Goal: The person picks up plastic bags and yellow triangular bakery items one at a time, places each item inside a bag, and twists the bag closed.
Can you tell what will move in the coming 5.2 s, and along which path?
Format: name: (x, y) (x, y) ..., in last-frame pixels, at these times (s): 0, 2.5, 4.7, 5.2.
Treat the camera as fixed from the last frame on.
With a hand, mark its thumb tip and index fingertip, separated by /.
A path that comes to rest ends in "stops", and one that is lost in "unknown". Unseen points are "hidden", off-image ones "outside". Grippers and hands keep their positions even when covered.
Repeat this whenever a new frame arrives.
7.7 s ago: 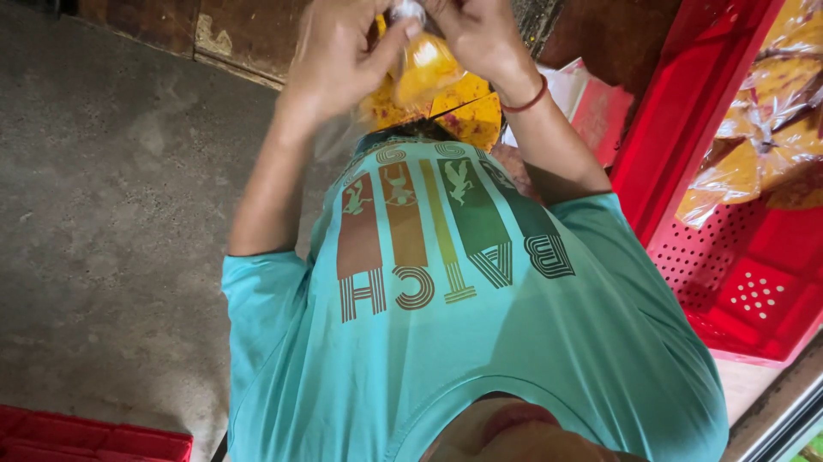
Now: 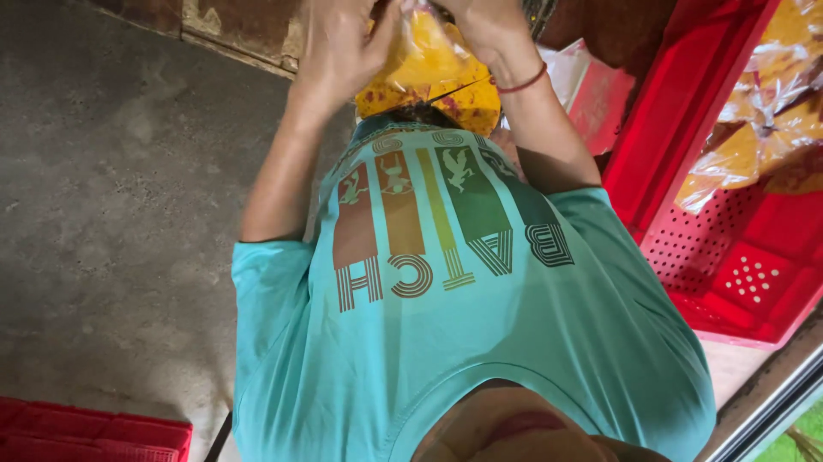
left hand: (391, 7)/outside (510, 51)/(501, 5) unknown
right hand: (434, 4)/outside (543, 27)/(549, 12) unknown

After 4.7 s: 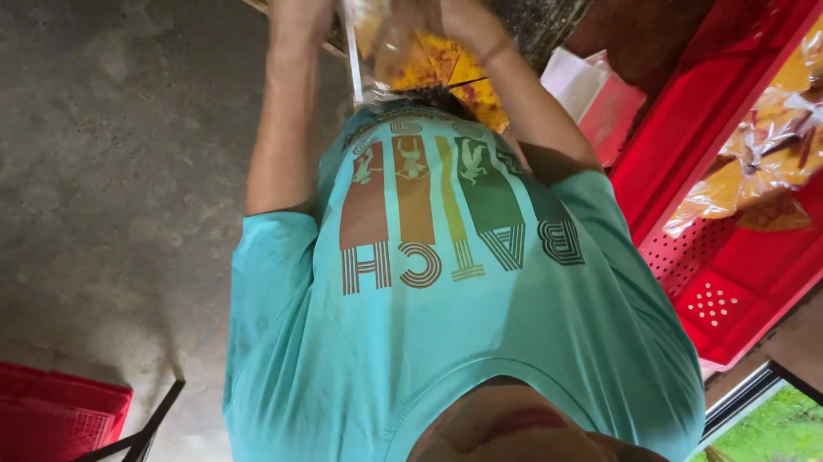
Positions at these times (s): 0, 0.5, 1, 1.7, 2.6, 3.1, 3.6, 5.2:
clear plastic bag: hidden (375, 5) outside outside outside outside outside hidden
bunch of empty clear bags: hidden hidden (424, 53) (431, 79) (365, 84) (423, 96) (418, 88) (444, 71)

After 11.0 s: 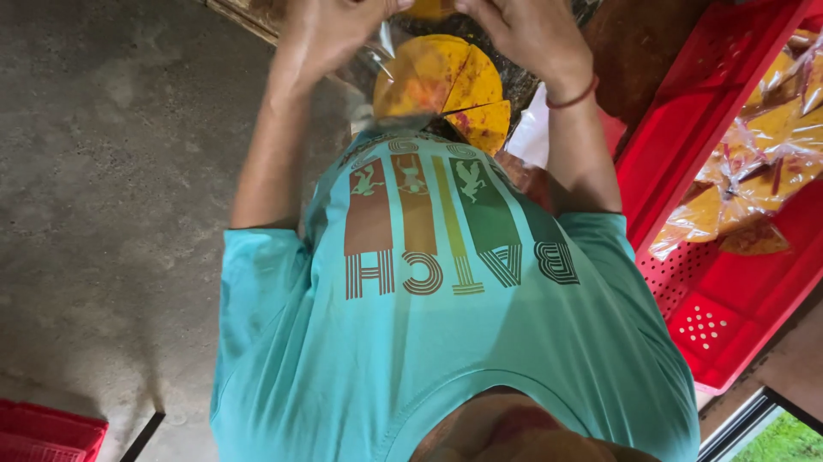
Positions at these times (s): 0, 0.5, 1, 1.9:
yellow triangular cake slice: (428, 8) outside (420, 74) (434, 90)
clear plastic bag: (424, 13) (466, 18) (427, 46) (445, 73)
bunch of empty clear bags: hidden (414, 94) (373, 116) (429, 132)
right hand: (474, 14)/(475, 12) (517, 27)/(508, 27) (440, 40)/(439, 31) (460, 46)/(473, 22)

